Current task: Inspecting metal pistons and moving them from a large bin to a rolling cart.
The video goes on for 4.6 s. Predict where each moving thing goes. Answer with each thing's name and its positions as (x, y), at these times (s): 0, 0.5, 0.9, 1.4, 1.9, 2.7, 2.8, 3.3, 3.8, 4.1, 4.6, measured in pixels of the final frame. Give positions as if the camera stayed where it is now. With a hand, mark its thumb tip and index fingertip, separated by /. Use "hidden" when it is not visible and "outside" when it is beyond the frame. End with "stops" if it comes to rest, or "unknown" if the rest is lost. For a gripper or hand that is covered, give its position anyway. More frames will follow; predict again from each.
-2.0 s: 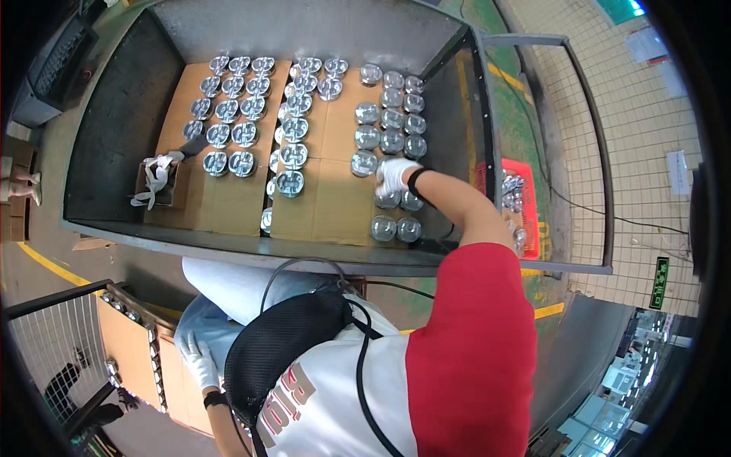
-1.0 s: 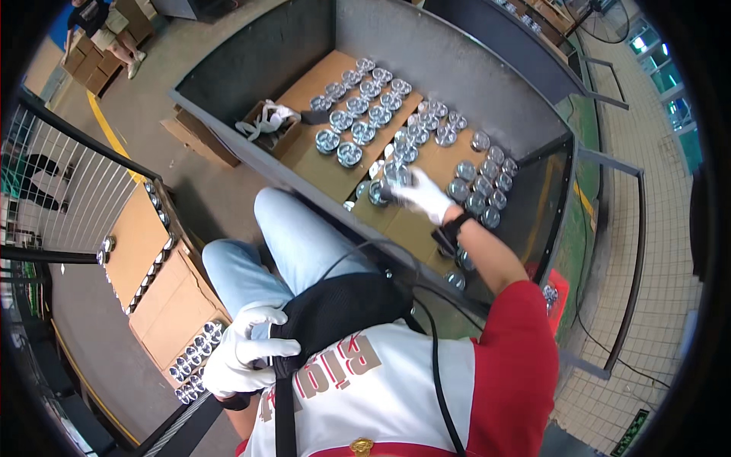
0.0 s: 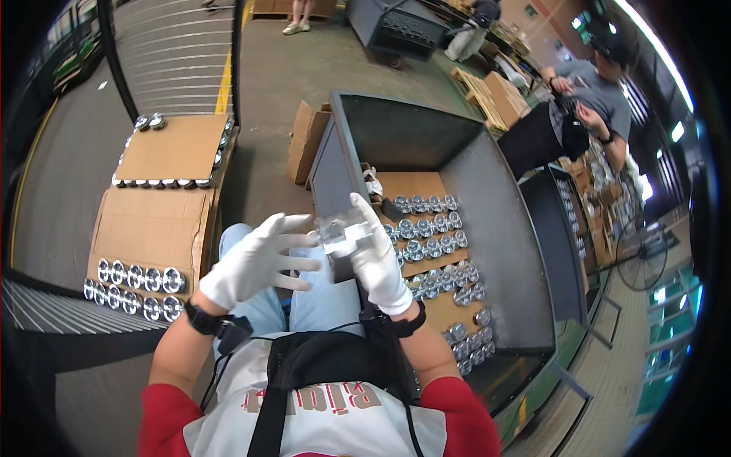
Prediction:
shiny metal piston: (344, 238) (289, 262) (285, 270) (285, 269) (250, 243) (288, 265) (287, 270) (280, 274) (276, 271) (275, 270) (290, 270)
left hand: (274, 219)/(309, 228) (257, 231)/(303, 230) (251, 241)/(297, 237) (252, 240)/(298, 238) (222, 211)/(271, 206) (247, 227)/(311, 229) (251, 229)/(312, 231) (256, 243)/(296, 245) (255, 244)/(291, 246) (253, 244)/(289, 248) (248, 243)/(275, 241)
right hand: (347, 251)/(353, 197) (303, 302)/(322, 238) (304, 298)/(315, 247) (321, 270)/(314, 250) (321, 257)/(326, 236) (308, 290)/(308, 246) (310, 292)/(306, 250) (293, 303)/(297, 252) (310, 291)/(306, 247) (297, 304)/(298, 248) (306, 291)/(311, 237)

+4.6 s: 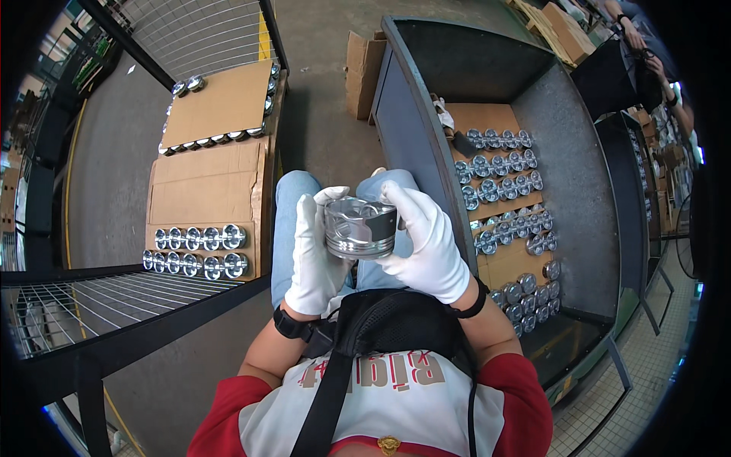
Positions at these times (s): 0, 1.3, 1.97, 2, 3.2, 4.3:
shiny metal piston: (360, 228) (359, 231) (369, 226) (370, 227) (330, 244) (447, 191)
left hand: (308, 199)/(340, 192) (309, 198)/(349, 195) (293, 206)/(331, 184) (300, 203)/(336, 187) (306, 204)/(360, 205) (331, 331)/(337, 313)
right hand: (378, 249)/(384, 188) (370, 259)/(376, 207) (387, 244)/(391, 217) (388, 243)/(393, 217) (354, 291)/(368, 196) (437, 203)/(446, 166)

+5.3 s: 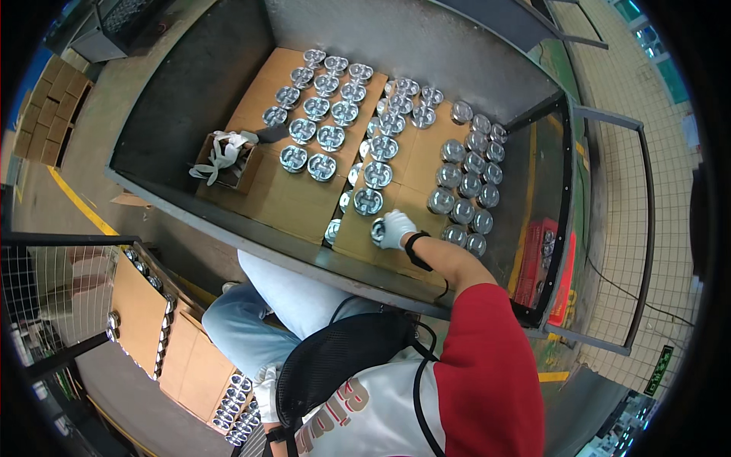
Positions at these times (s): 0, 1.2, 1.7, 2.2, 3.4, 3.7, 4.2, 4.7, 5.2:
shiny metal piston: (382, 232) (357, 233) (357, 233) hidden hidden hidden hidden hidden hidden
shiny metal piston: (441, 201) (428, 203) (349, 158) (174, 440) (215, 420) (218, 411) (213, 424) (208, 433) (219, 418)
left hand: (278, 387)/(283, 389) (270, 365)/(280, 366) (256, 347)/(262, 340) (169, 374)/(171, 341) (205, 361)/(225, 342) (206, 365)/(217, 348) (205, 375)/(213, 356) (203, 388)/(204, 360) (192, 382)/(200, 355)
right hand: (375, 241)/(386, 226) (421, 214)/(433, 194) (375, 127)/(338, 137) (228, 378)/(153, 367) (247, 355)/(222, 367) (251, 383)/(204, 370) (260, 375)/(214, 371) (256, 379)/(199, 381) (271, 371)/(230, 367)

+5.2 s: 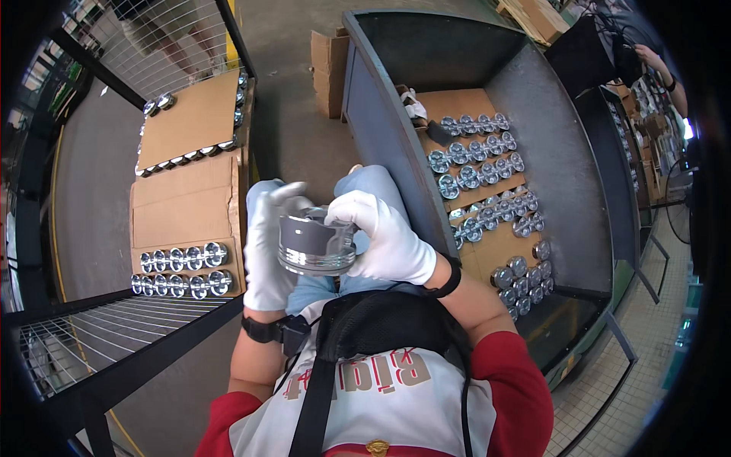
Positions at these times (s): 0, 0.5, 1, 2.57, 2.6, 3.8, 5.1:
shiny metal piston: (316, 242) (317, 239) (313, 236) (297, 246) (296, 246) (292, 234) (526, 163)
left hand: (264, 195)/(300, 187) (278, 207)/(315, 189) (266, 212)/(302, 194) (263, 199)/(315, 181) (264, 200)/(316, 181) (270, 207)/(310, 200) (291, 203)/(301, 208)
right hand: (342, 262)/(333, 222) (331, 273)/(324, 203) (336, 261)/(327, 203) (323, 280)/(326, 198) (323, 281)/(325, 198) (316, 278)/(309, 206) (512, 181)/(531, 161)

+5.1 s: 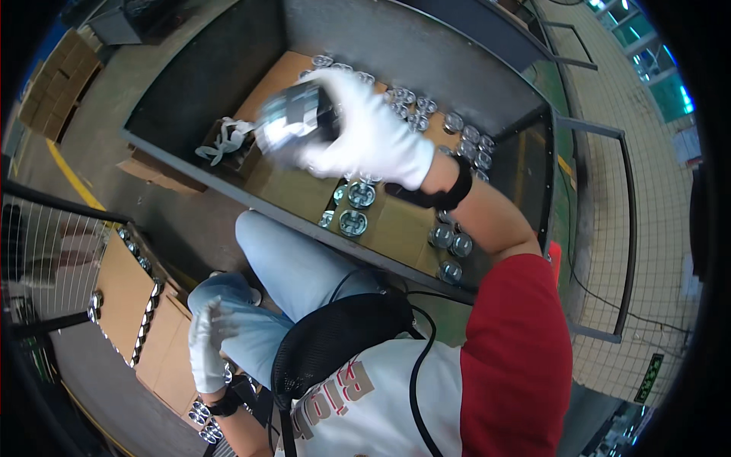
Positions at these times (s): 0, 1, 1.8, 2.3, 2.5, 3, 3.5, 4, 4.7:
shiny metal piston: (296, 123) (389, 205) (389, 205) hidden hidden hidden hidden hidden hidden
shiny metal piston: (441, 236) (441, 243) (393, 157) (188, 298) (195, 320) (220, 313) (226, 308) (225, 307) (229, 312)
left hand: (204, 315)/(218, 307) (224, 337)/(223, 338) (221, 306)/(228, 304) (170, 314)/(177, 283) (182, 325)/(178, 305) (196, 323)/(197, 304) (204, 320)/(208, 296) (203, 319)/(207, 295) (203, 323)/(206, 304)
right hand: (299, 155)/(309, 108) (426, 231)/(446, 224) (420, 148)/(381, 137) (218, 316)/(153, 271) (201, 306)/(174, 278) (222, 300)/(222, 296) (229, 298)/(230, 297) (229, 296)/(229, 296) (230, 303)/(229, 300)

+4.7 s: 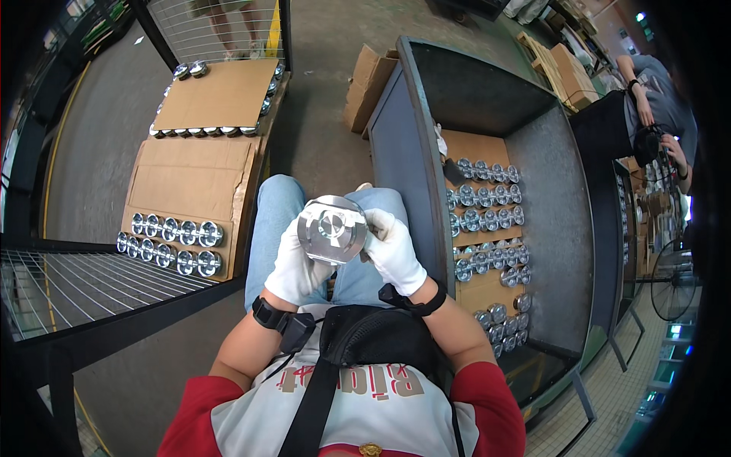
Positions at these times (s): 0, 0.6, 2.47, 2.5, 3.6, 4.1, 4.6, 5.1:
shiny metal piston: (332, 230) (334, 235) (329, 245) (328, 244) (327, 242) (306, 252) (321, 235) (354, 226)
left hand: (305, 209)/(331, 205) (301, 206)/(322, 206) (299, 199)/(346, 199) (298, 199)/(344, 197) (288, 199)/(337, 200) (284, 203)/(332, 200) (286, 201)/(327, 196) (348, 253)/(336, 197)
right hand: (351, 229)/(349, 226) (348, 234)/(346, 219) (337, 265)/(341, 225) (337, 262)/(341, 221) (347, 258)/(346, 237) (333, 281)/(351, 202) (336, 274)/(343, 229) (375, 236)/(364, 214)

